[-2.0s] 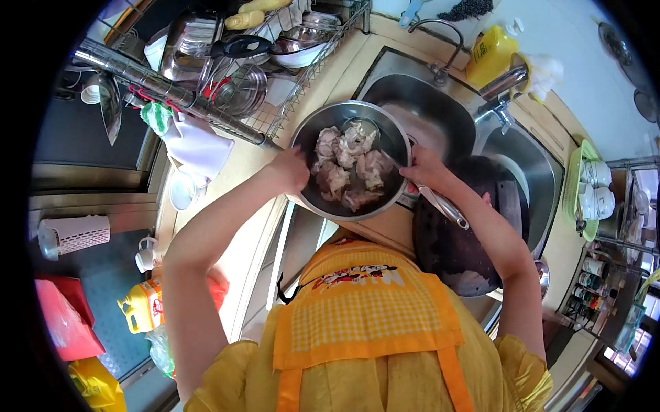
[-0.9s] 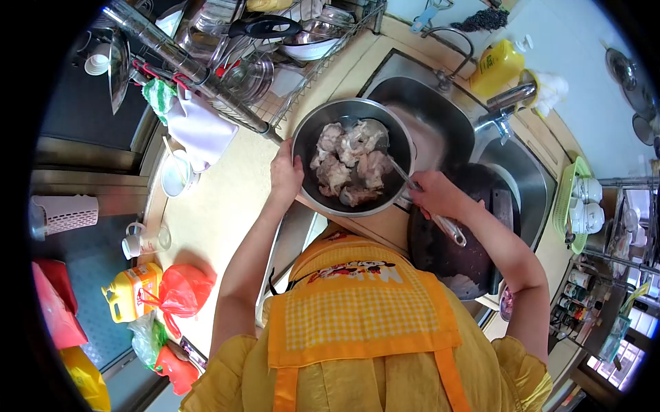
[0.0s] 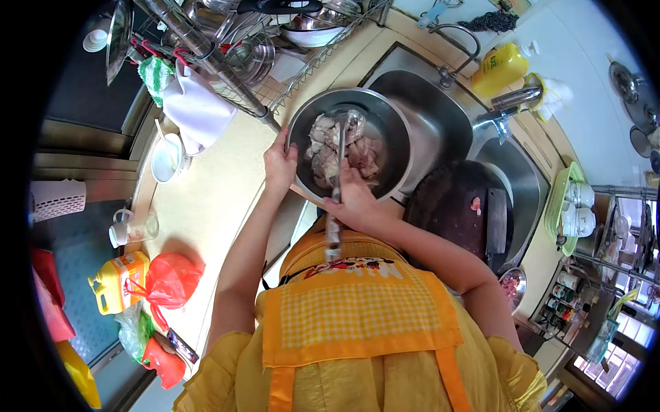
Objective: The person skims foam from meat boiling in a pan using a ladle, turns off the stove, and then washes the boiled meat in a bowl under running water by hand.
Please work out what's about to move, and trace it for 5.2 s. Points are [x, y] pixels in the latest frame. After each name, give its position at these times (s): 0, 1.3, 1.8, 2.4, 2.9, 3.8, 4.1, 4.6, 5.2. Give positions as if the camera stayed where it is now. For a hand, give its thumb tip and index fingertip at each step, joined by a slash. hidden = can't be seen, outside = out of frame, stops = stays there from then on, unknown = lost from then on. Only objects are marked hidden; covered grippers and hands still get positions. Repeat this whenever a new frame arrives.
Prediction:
long steel ladle: [339, 175] [329, 182] [329, 182] [329, 182] [329, 182] [403, 126] [413, 132] [411, 164] [407, 172]
ragged boiled meat chunk: [352, 128] [345, 138] [345, 138] [345, 138] [345, 138] [351, 135] [355, 134] [350, 145] [350, 158]
pinkish boiled meat chunk: [365, 154] [365, 154] [366, 163] [368, 169] [372, 158] stops
right hand: [329, 200]/[348, 160] [397, 155]/[395, 149] [370, 180]/[377, 161] [373, 171]/[373, 165] [353, 195]/[350, 180] [392, 127]/[392, 122] [428, 113]/[414, 123] [405, 151]/[400, 150] [405, 174]/[403, 168]

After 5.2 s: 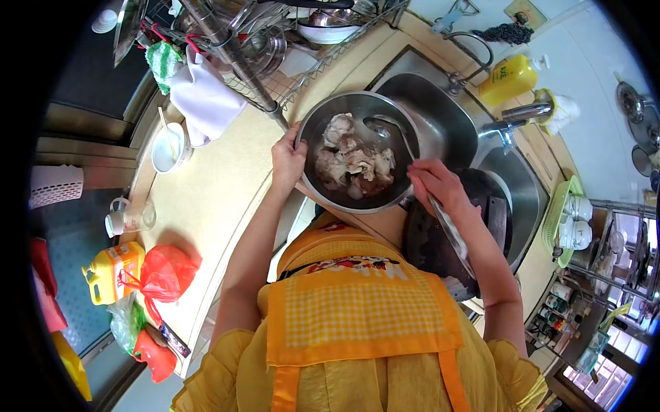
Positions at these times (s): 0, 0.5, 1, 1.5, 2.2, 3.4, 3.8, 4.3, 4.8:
long steel ladle: [422, 180] [404, 136] [406, 162] [396, 165] [382, 199] stops
pale boiled meat chunk: [338, 129] [328, 137] [328, 142] [333, 132] [327, 130] [336, 125] [334, 124] [344, 126] [344, 126]
right hand: [415, 180]/[413, 174] [418, 124]/[403, 128] [419, 171]/[410, 171] [409, 179]/[403, 171] [337, 129]/[339, 115] [362, 128]/[362, 122] [346, 131]/[347, 116] [339, 181]/[331, 165] [368, 151]/[368, 137]

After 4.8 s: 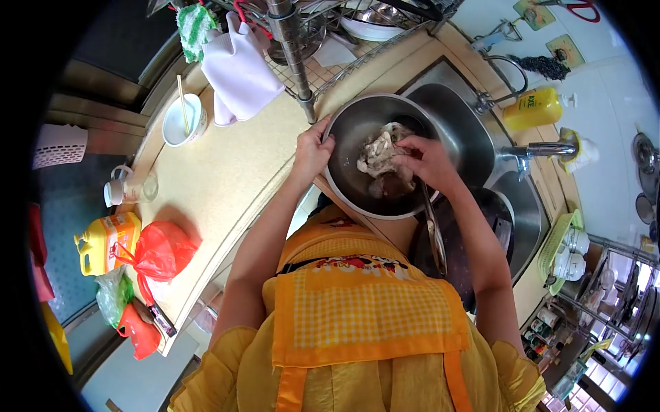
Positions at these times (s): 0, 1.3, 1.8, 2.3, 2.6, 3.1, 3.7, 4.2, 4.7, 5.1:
ragged boiled meat chunk: [378, 156] [366, 157] [364, 155] [368, 133] stops
large boiled meat chunk: hidden hidden hidden hidden [375, 164] [400, 160] [366, 188] stops
right hand: [399, 158]/[400, 145] [357, 148]/[355, 136] [366, 143]/[360, 129] [372, 191]/[370, 187] [374, 173]/[370, 156] [417, 161]/[416, 140] [367, 165]/[356, 156] [377, 172]/[376, 170] [389, 192]/[387, 184] [392, 181]/[395, 168]

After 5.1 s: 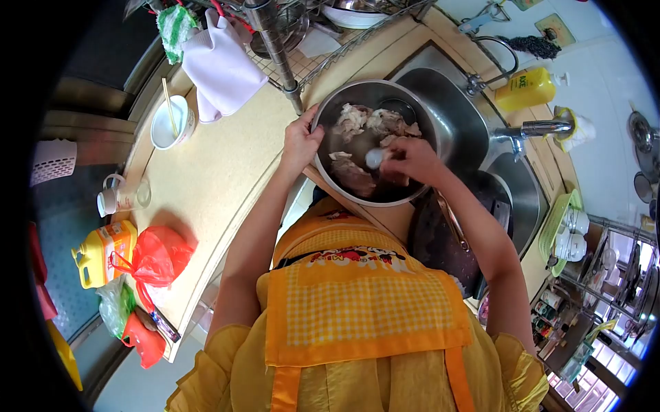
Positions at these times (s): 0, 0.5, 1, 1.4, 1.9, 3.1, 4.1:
long steel ladle: [435, 190] [435, 190] [435, 190] [435, 190] [435, 190] [412, 174] [420, 171]
dark meat chunk with white bone knob: [388, 163] [389, 132] [355, 145] [341, 143] stops
left hand: [319, 126]/[320, 105] [320, 127]/[322, 106] [321, 126]/[323, 104] [320, 126]/[323, 104] [320, 126]/[322, 105] [322, 126]/[322, 105] [329, 124]/[333, 99]
right hand: [385, 167]/[387, 154] [396, 139]/[384, 126] [352, 153]/[344, 134] [336, 145]/[338, 140] [406, 141]/[409, 128] [383, 133]/[399, 125] [397, 156]/[404, 140]

